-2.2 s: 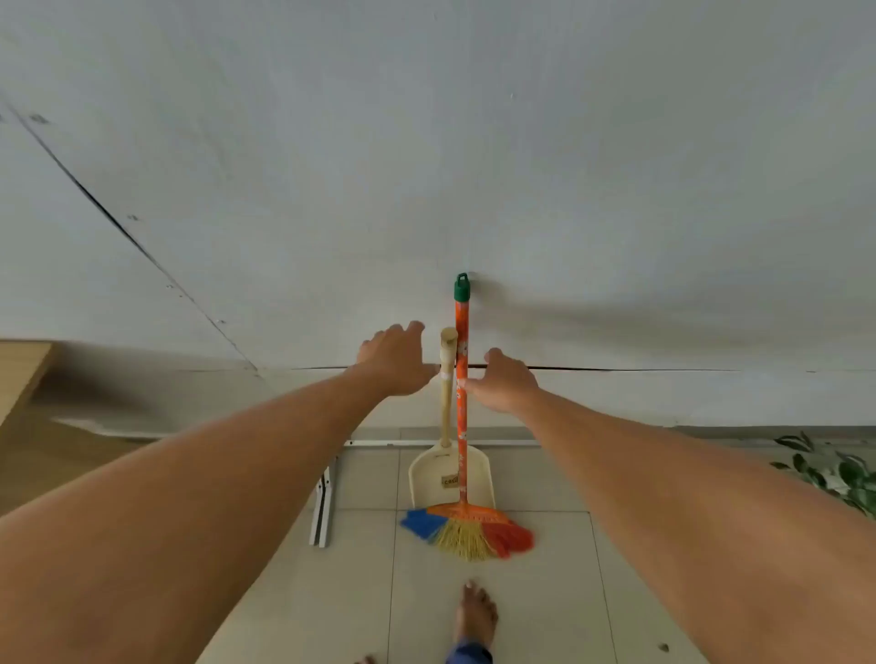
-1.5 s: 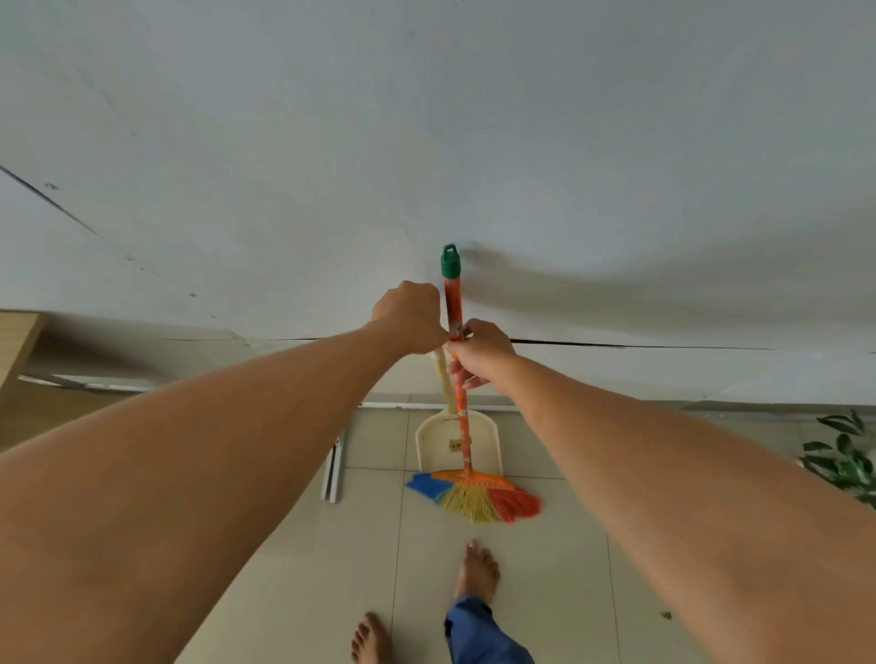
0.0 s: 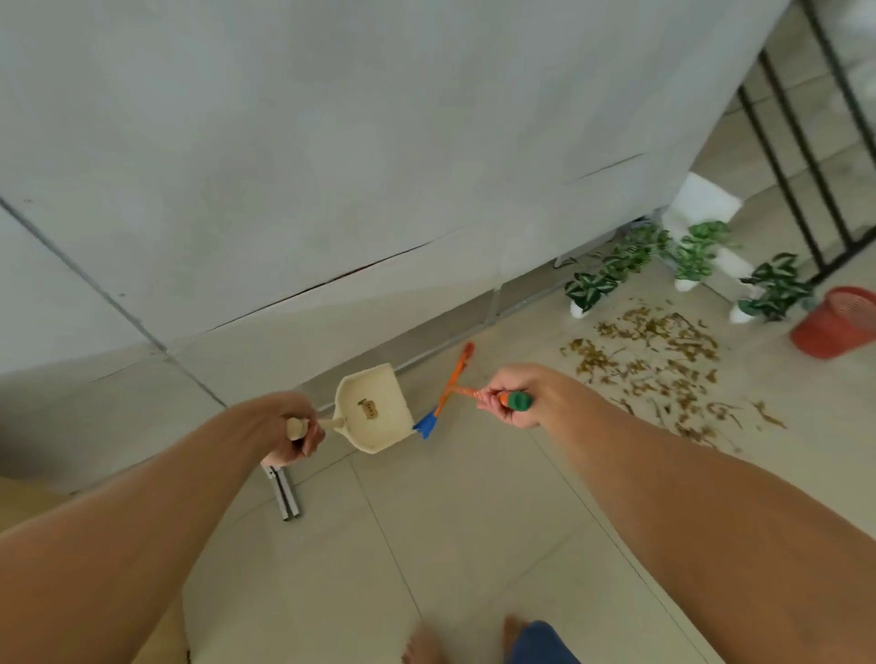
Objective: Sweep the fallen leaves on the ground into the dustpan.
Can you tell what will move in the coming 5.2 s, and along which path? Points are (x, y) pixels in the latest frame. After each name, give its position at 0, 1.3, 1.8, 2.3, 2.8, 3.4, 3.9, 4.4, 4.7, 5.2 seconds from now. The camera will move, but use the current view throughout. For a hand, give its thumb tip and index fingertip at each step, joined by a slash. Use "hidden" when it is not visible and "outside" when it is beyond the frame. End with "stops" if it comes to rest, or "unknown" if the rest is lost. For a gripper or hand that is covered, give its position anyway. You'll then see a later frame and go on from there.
orange broom with multicolored bristles: (467, 393) (705, 428) (746, 374) (755, 349) (769, 319) (791, 323) (804, 324) (825, 295) (829, 270) (821, 262)
cream long-handled dustpan: (364, 409) (609, 394) (618, 357) (659, 336) (702, 330) (720, 324) (742, 317) (735, 303) (750, 295) (758, 291)
pile of dry leaves and twigs: (657, 370) (657, 370) (657, 370) (657, 370) (833, 295) (847, 303) (857, 311) (848, 297) (857, 285) (850, 282)
left hand: (315, 428)/(321, 436) (624, 430)/(611, 426) (644, 381)/(630, 378) (700, 363)/(680, 362) (739, 349)/(722, 350) (750, 346)/(734, 346) (763, 338)/(750, 340) (766, 316)/(751, 319) (773, 304)/(769, 305) (781, 300)/(783, 299)
right hand: (489, 399)/(482, 400) (762, 457)/(747, 461) (820, 391)/(808, 396) (798, 351)/(787, 360) (802, 325)/(792, 329) (822, 329)/(815, 332) (854, 338)/(836, 342) (864, 299)/(854, 302) (872, 275)/(851, 280) (858, 267)/(839, 272)

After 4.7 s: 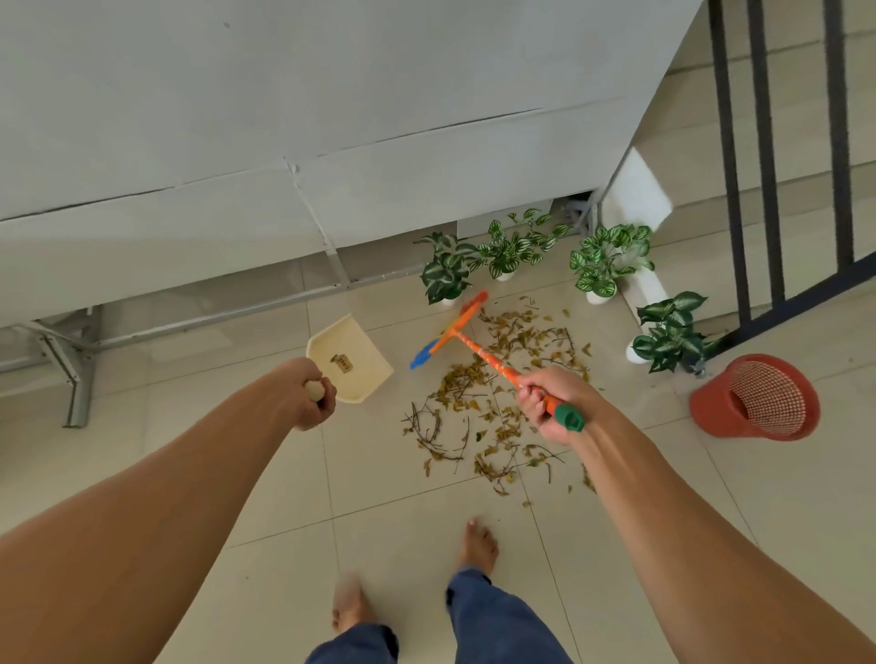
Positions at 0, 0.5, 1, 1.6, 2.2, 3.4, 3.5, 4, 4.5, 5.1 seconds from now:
orange broom with multicolored bristles: (485, 356) (497, 340) (526, 346) (536, 341) (544, 329) (561, 321) (553, 312) (565, 337) (583, 342) (590, 362)
cream long-handled dustpan: (342, 363) (363, 359) (383, 349) (399, 336) (407, 341) (422, 345) (422, 343) (414, 345) (423, 338) (427, 345)
pile of dry leaves and twigs: (498, 390) (511, 381) (517, 384) (526, 384) (527, 381) (530, 397) (525, 396) (526, 390) (539, 385) (540, 396)
left hand: (323, 387)/(328, 386) (342, 384)/(346, 385) (358, 374)/(367, 375) (367, 355)/(372, 358) (375, 356)/(380, 362) (389, 360)/(394, 364) (389, 361)/(393, 366) (385, 365)/(389, 367) (385, 348)/(389, 358) (390, 351)/(391, 361)
right hand: (517, 384)/(505, 379) (526, 364)/(515, 361) (557, 374)/(546, 373) (561, 373)/(551, 370) (567, 358)/(557, 356) (582, 350)/(574, 343) (573, 336)/(567, 333) (588, 365)/(581, 359) (600, 364)/(591, 357) (608, 379)/(597, 371)

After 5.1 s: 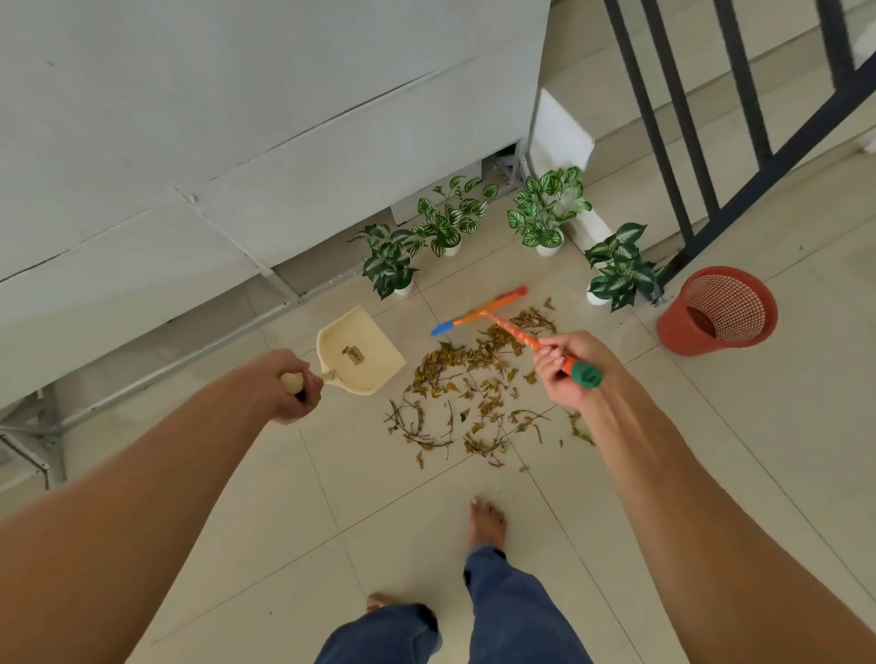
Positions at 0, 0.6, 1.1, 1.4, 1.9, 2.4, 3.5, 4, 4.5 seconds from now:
orange broom with multicolored bristles: (515, 331) (507, 347) (482, 399) (505, 402) (540, 457) (540, 458) (516, 522) (489, 511) (490, 551)
cream long-handled dustpan: (353, 355) (337, 368) (307, 390) (312, 402) (320, 421) (319, 427) (327, 432) (307, 443) (279, 464)
pile of dry leaves and twigs: (474, 379) (447, 401) (416, 430) (412, 443) (435, 442) (433, 442) (418, 457) (401, 463) (400, 464)
left hand: (313, 372)/(320, 381) (284, 388)/(294, 397) (255, 406)/(266, 406) unknown
right hand: (536, 345)/(525, 339) (534, 377)/(525, 368) (514, 428)/(505, 424) (535, 455)/(530, 466) (543, 496)/(538, 497) (539, 515)/(545, 510) (523, 592)/(521, 593) (500, 578)/(495, 584) (500, 601)/(492, 576)

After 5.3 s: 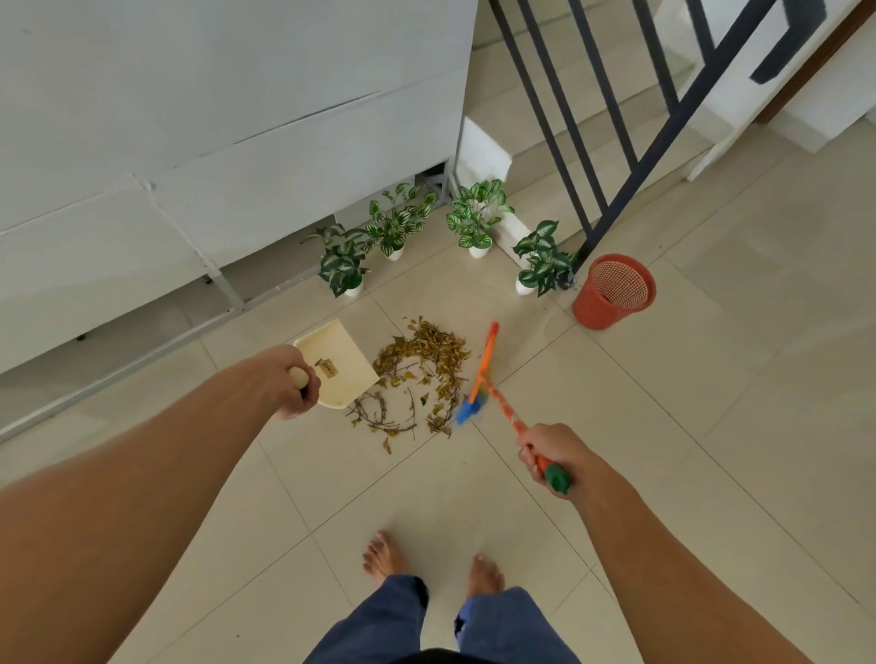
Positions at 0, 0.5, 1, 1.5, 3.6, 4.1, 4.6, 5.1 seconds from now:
orange broom with multicolored bristles: (505, 408) (464, 360) (466, 401) (510, 401) (497, 314) (499, 309) (524, 285) (502, 303)
cream long-handled dustpan: (328, 367) (327, 406) (325, 452) (382, 484) hidden hidden hidden hidden
pile of dry leaves and twigs: (416, 375) (441, 367) (481, 358) (510, 366) (502, 319) (502, 319) (532, 314) (516, 330)
right hand: (525, 451)/(515, 443) (534, 392)/(519, 388) (515, 399)/(509, 404) (578, 391)/(563, 394) (520, 315)/(516, 318) (521, 317)/(513, 319) (551, 292)/(542, 293) (512, 298)/(495, 302)

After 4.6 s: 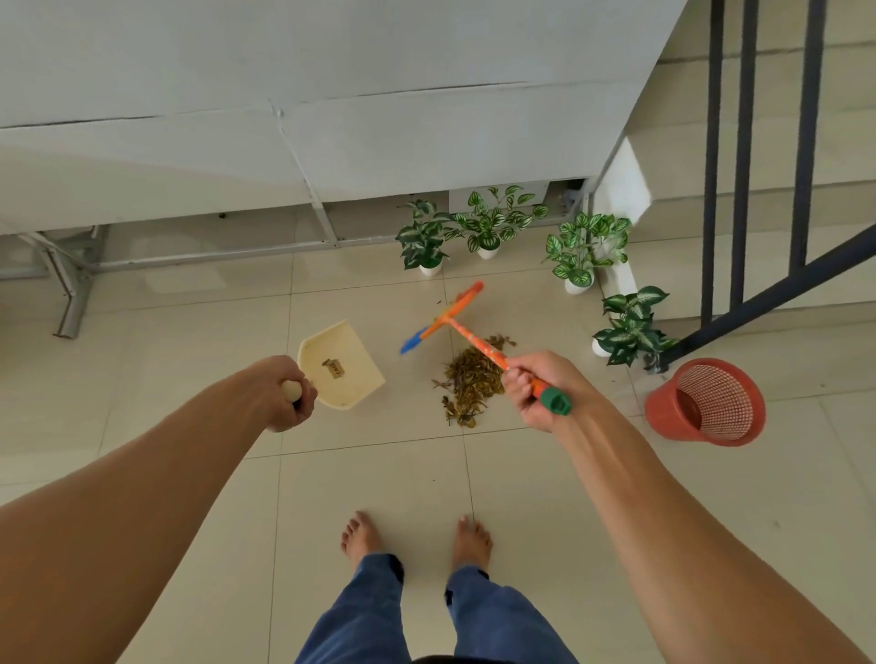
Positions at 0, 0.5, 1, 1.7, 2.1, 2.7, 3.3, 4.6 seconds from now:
orange broom with multicolored bristles: (478, 344) (461, 350) (488, 364) (573, 363) (557, 401) (503, 426) (451, 448) (436, 440)
cream long-handled dustpan: hidden hidden (354, 383) (408, 407) (417, 415) (371, 414) (324, 408) hidden
pile of dry leaves and twigs: (472, 379) (462, 385) (476, 378) (505, 380) (496, 385) (455, 401) (411, 416) (394, 409)
right hand: (504, 367)/(495, 363) (471, 350)/(458, 345) (502, 377)/(491, 366) (590, 392)/(587, 395) (597, 443)/(598, 447) (544, 480)/(538, 481) (490, 513)/(488, 508) (479, 520)/(473, 499)

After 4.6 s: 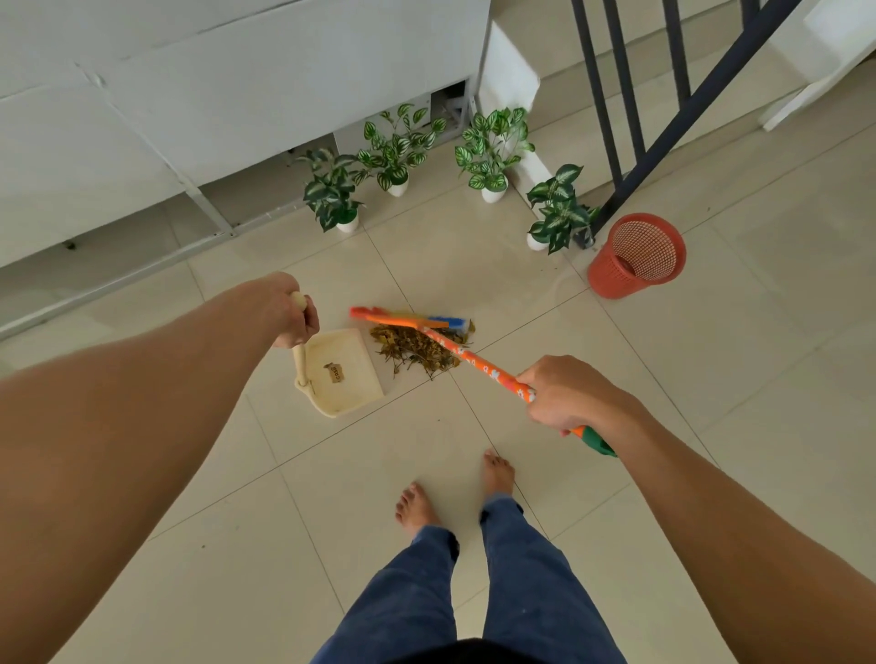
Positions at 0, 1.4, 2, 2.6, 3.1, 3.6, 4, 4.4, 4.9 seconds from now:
orange broom with multicolored bristles: (468, 356) (461, 364) (449, 377) (412, 381) (401, 380) (397, 374) (377, 342) (339, 323) (426, 304)
cream long-handled dustpan: hidden hidden (337, 374) (334, 373) (333, 375) (332, 379) (323, 391) (313, 435) (349, 427)
pile of dry leaves and twigs: (416, 345) (408, 351) (398, 354) (379, 365) (363, 372) (362, 375) (355, 382) (339, 412) (372, 402)
right hand: (543, 404)/(524, 393) (539, 429)/(516, 395) (502, 445)/(484, 422) (466, 444)/(450, 410) (452, 443)/(434, 416) (451, 438)/(433, 405) (447, 390)/(426, 371) (373, 335)/(364, 338) (473, 318)/(461, 317)

